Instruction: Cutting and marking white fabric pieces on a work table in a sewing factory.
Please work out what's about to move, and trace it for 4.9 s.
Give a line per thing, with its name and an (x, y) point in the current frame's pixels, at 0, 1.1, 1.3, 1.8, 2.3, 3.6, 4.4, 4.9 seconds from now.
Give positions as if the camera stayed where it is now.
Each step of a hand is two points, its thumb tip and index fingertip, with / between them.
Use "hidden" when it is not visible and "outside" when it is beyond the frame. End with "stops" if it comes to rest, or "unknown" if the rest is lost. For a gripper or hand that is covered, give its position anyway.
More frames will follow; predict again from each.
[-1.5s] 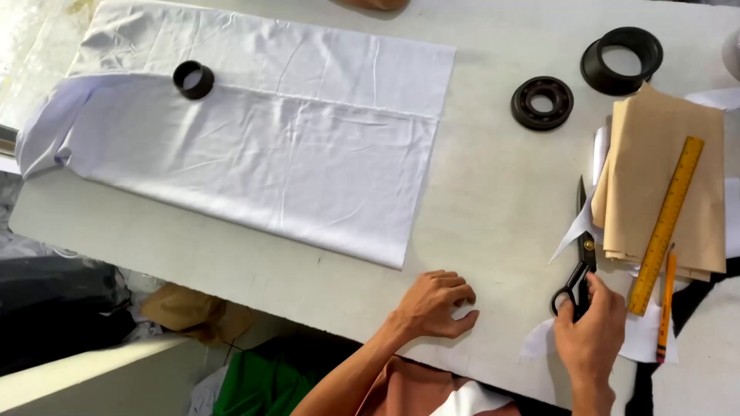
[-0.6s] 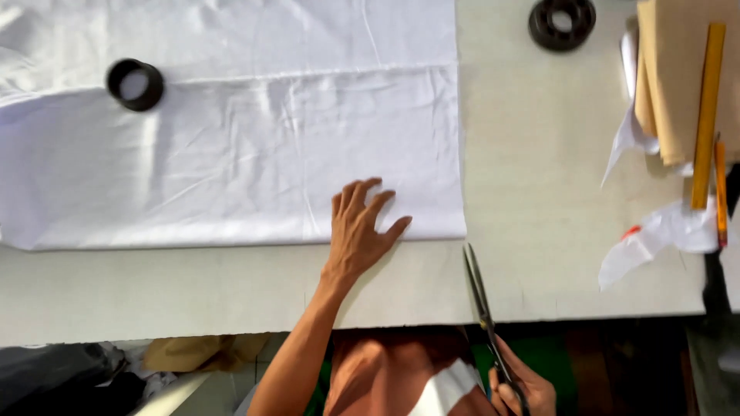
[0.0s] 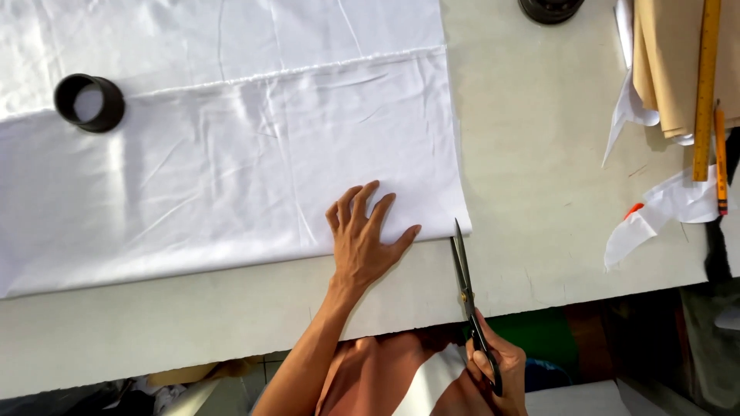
black tailor's scissors: (467, 299) (479, 301) (481, 300) (477, 289) (486, 288) (481, 264) (479, 250) (476, 242)
right hand: (473, 351)/(477, 311) (489, 359)/(492, 314) (492, 357)/(495, 313) (488, 345)/(489, 303) (503, 345)/(503, 301) (499, 320)/(496, 274) (503, 294)/(493, 261) (500, 296)/(493, 254)

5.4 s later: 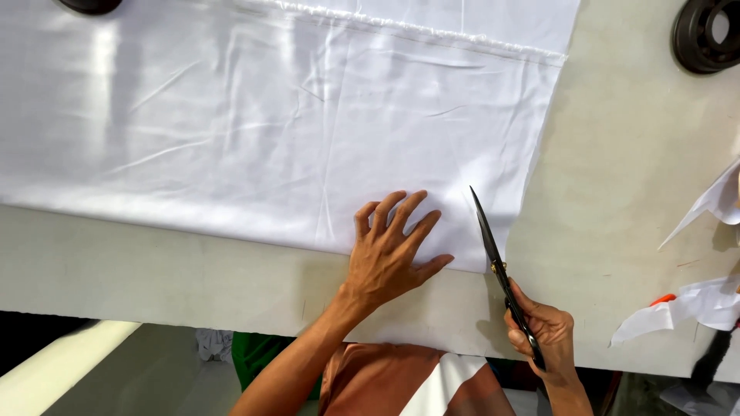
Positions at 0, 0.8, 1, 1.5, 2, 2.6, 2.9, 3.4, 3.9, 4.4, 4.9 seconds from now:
black tailor's scissors: (499, 268) (498, 260) (495, 252) (489, 247) (488, 239) (482, 232) (484, 233) (477, 218) (480, 219) (474, 203) (472, 203)
right hand: (504, 329)/(512, 283) (508, 323)/(512, 277) (508, 314)/(510, 267) (503, 310)/(505, 264) (496, 301)/(500, 255) (490, 298)/(497, 249) (494, 290)/(494, 249) (484, 282)/(490, 235) (490, 282)/(492, 236) (479, 265)/(484, 220) (479, 264)/(483, 219)

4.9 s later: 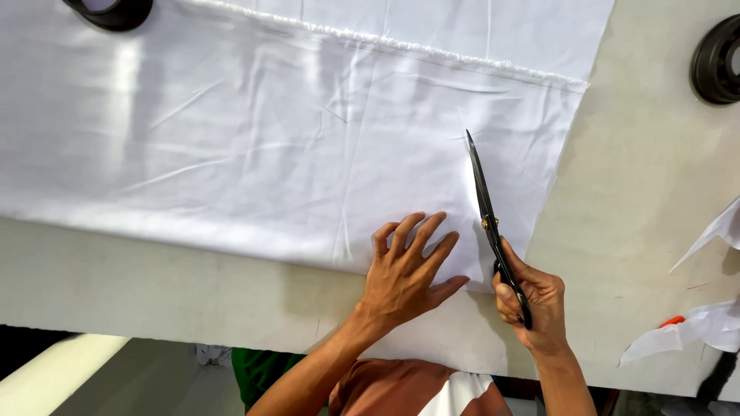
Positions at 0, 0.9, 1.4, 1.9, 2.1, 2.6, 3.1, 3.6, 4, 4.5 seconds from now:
black tailor's scissors: (489, 223) (485, 211) (485, 202) (483, 201) (482, 201) (482, 199) (488, 202) (558, 232) (556, 198) (584, 141)
right hand: (496, 285)/(500, 240) (490, 277)/(498, 229) (491, 265)/(493, 218) (487, 265)/(496, 218) (485, 265)/(495, 218) (485, 265)/(495, 217) (505, 265)/(500, 222) (577, 316)/(561, 236) (562, 272)/(565, 209) (610, 217)/(584, 137)

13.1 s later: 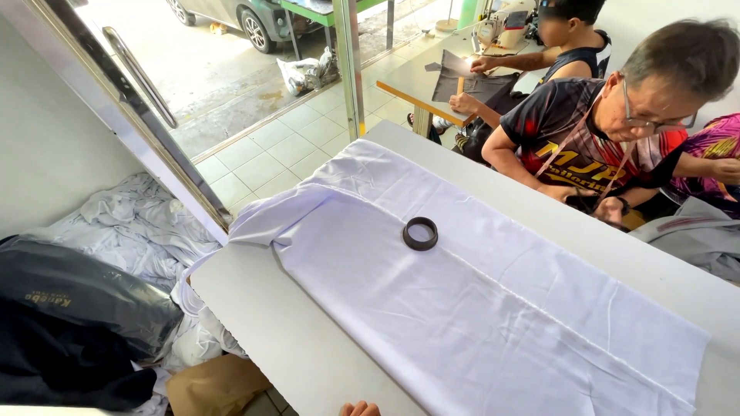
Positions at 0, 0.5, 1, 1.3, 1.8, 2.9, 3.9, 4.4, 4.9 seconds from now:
black tailor's scissors: (587, 205) (587, 205) (587, 205) (574, 276) (644, 382) outside outside outside outside

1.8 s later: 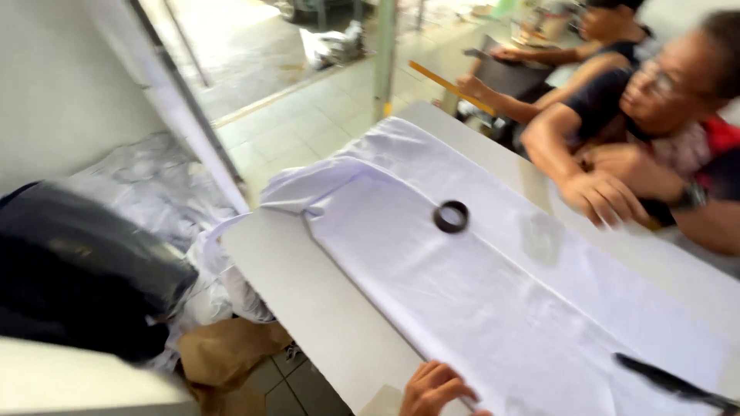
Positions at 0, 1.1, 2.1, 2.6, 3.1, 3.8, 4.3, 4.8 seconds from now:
black tailor's scissors: (688, 391) outside outside outside outside (704, 407) (685, 388) (679, 387)
large folded white fabric: (480, 277) (502, 286) (488, 297) (488, 297) (497, 294) (548, 295) stops
left hand: (489, 410)/(476, 400) outside (631, 397)/(632, 395) (665, 353)/(622, 333) (688, 308)/(673, 295) outside/(615, 414) outside/(608, 412) outside/(609, 411)
right hand: (737, 397)/(730, 410) outside outside outside outside outside outside outside

